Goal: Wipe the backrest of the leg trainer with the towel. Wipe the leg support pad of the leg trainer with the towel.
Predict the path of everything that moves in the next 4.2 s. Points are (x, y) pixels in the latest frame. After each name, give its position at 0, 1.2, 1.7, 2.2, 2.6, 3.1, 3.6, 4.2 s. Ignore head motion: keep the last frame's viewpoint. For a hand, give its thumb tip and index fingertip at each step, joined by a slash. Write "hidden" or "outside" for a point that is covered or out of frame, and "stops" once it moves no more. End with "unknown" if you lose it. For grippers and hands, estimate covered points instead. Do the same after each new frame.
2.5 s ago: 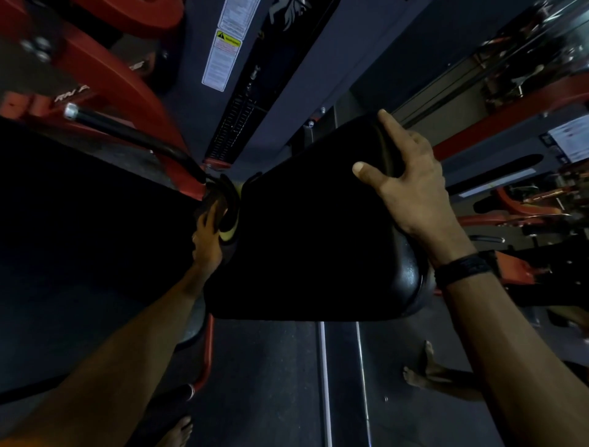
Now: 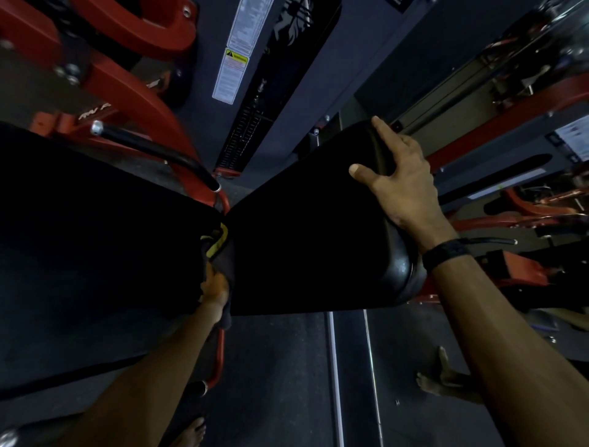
dark grey towel with green trim: (220, 260) (234, 258) (133, 299) hidden hidden hidden hidden hidden
left hand: (221, 263)/(213, 265) (230, 234)/(239, 243) (175, 298)/(171, 257) unknown
right hand: (354, 162)/(380, 111) (291, 258)/(255, 177) (179, 225)/(181, 197) unknown

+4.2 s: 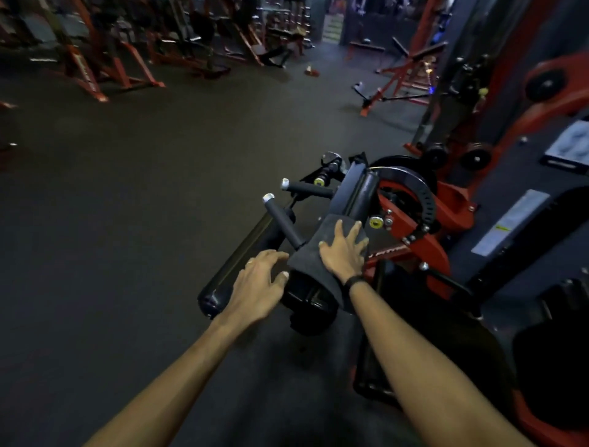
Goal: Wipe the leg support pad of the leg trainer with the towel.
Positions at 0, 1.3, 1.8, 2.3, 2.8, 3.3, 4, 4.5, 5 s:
dark grey towel with green trim: (324, 256) (340, 244) (341, 235) (347, 222) (354, 201) (365, 187) (364, 203) (370, 196) (369, 210)
left hand: (284, 273)/(286, 254) (309, 237)/(304, 232) (313, 254)/(307, 237) (319, 249)/(306, 237) (326, 217)/(315, 216) (332, 215)/(317, 220) (339, 214)/(321, 216) stops
right hand: (322, 243)/(341, 223) (328, 234)/(342, 214) (339, 222)/(355, 205) (346, 207)/(362, 190) (345, 194)/(363, 179) (361, 176)/(376, 168) (367, 190)/(377, 192) (371, 180)/(383, 189) (359, 207)/(372, 201)

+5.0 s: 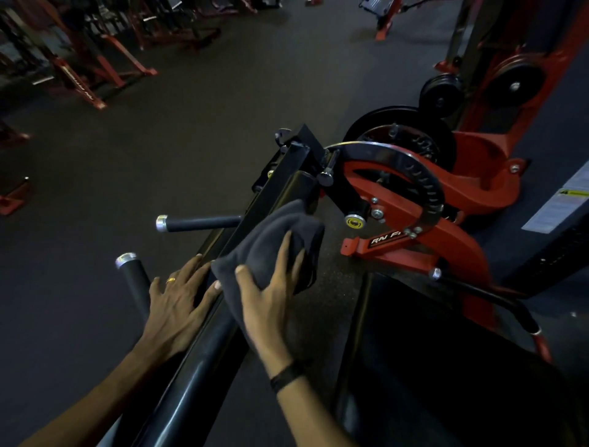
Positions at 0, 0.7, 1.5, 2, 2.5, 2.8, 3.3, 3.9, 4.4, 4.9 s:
dark grey towel with green trim: (269, 258) (256, 279) (258, 274) (242, 318) outside (179, 440) outside (165, 411) outside outside
left hand: (218, 280)/(216, 263) (208, 284)/(211, 259) (207, 282)/(212, 258) (185, 307)/(197, 276) (125, 372)/(148, 327) (98, 423)/(131, 363) (40, 433)/(88, 365) outside/(60, 387) outside/(30, 398) outside
right hand: (236, 269)/(284, 234) (220, 290)/(281, 254) (242, 260)/(291, 235) (218, 313)/(272, 282) outside/(207, 396) outside/(213, 394) (128, 444)/(161, 389) (135, 429)/(158, 369) outside/(13, 401) outside

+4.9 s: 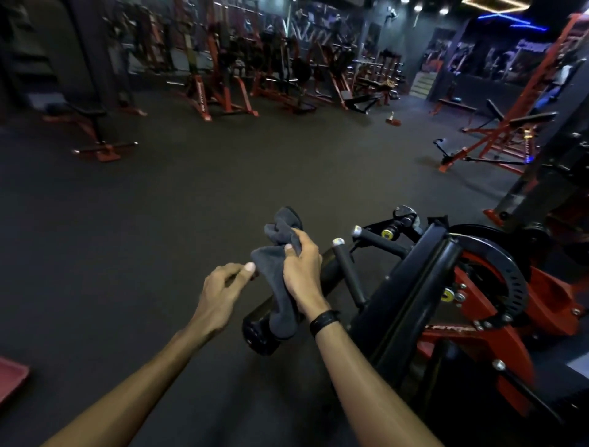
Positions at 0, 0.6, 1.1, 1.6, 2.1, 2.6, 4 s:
dark grey towel with green trim: (278, 272) (188, 223) (182, 188) (249, 204) (292, 216) (298, 215) (330, 257)
left hand: (251, 263)/(258, 278) (204, 189)/(197, 195) (164, 190)/(159, 185) (239, 189)/(240, 186) (288, 202)/(292, 200) (301, 204)/(306, 205) (365, 251)/(366, 256)
right hand: (288, 244)/(288, 227) (199, 191)/(202, 164) (180, 162)/(197, 168) (269, 194)/(275, 198) (309, 223)/(312, 223) (304, 226)/(307, 226) (354, 250)/(353, 270)

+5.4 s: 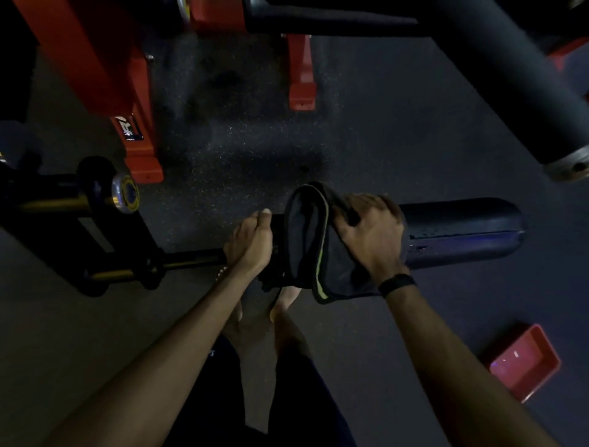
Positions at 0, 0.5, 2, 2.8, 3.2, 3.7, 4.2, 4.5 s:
dark grey towel with green trim: (339, 247) (330, 247) (355, 236) (343, 237) (350, 237) (293, 248) (313, 246) (341, 244)
left hand: (261, 207)/(266, 219) (256, 216)/(260, 216) (266, 216)/(271, 215) (235, 209)/(225, 192) (219, 200)/(233, 191) (213, 200)/(232, 198) (252, 220)/(258, 223) (261, 226)/(265, 224)
right hand: (340, 205)/(345, 214) (289, 218)/(303, 212) (319, 204)/(330, 216) (307, 217)/(312, 213) (317, 218)/(326, 216) (262, 243)/(274, 219) (289, 248)/(299, 216) (308, 226)/(315, 208)

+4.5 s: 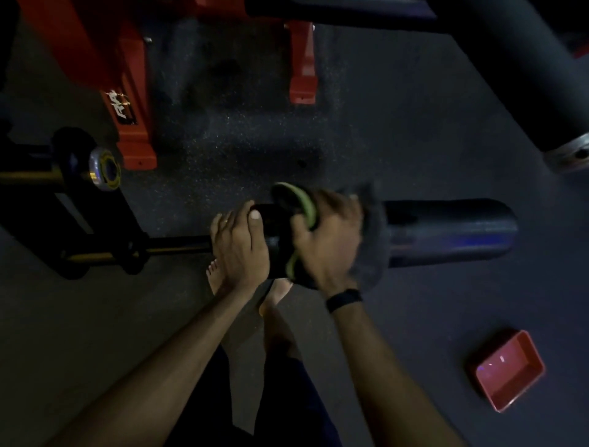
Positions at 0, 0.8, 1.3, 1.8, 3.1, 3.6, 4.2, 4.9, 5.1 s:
dark grey towel with green trim: (331, 236) (355, 230) (366, 228) (364, 227) (357, 225) (354, 224) (296, 234) (344, 229) (307, 229)
left hand: (250, 214)/(254, 213) (202, 203)/(205, 190) (254, 192)/(258, 196) (241, 212)/(246, 209) (229, 205)/(236, 204) (258, 195)/(259, 208) (259, 225)/(252, 213) (197, 196)/(212, 186) (199, 199)/(217, 191)
right hand: (298, 215)/(306, 198) (329, 212)/(336, 200) (338, 199)/(350, 199) (340, 193)/(352, 192) (336, 192)/(346, 187) (325, 197)/(334, 183) (261, 219)/(269, 188) (327, 200)/(333, 179) (278, 207)/(282, 188)

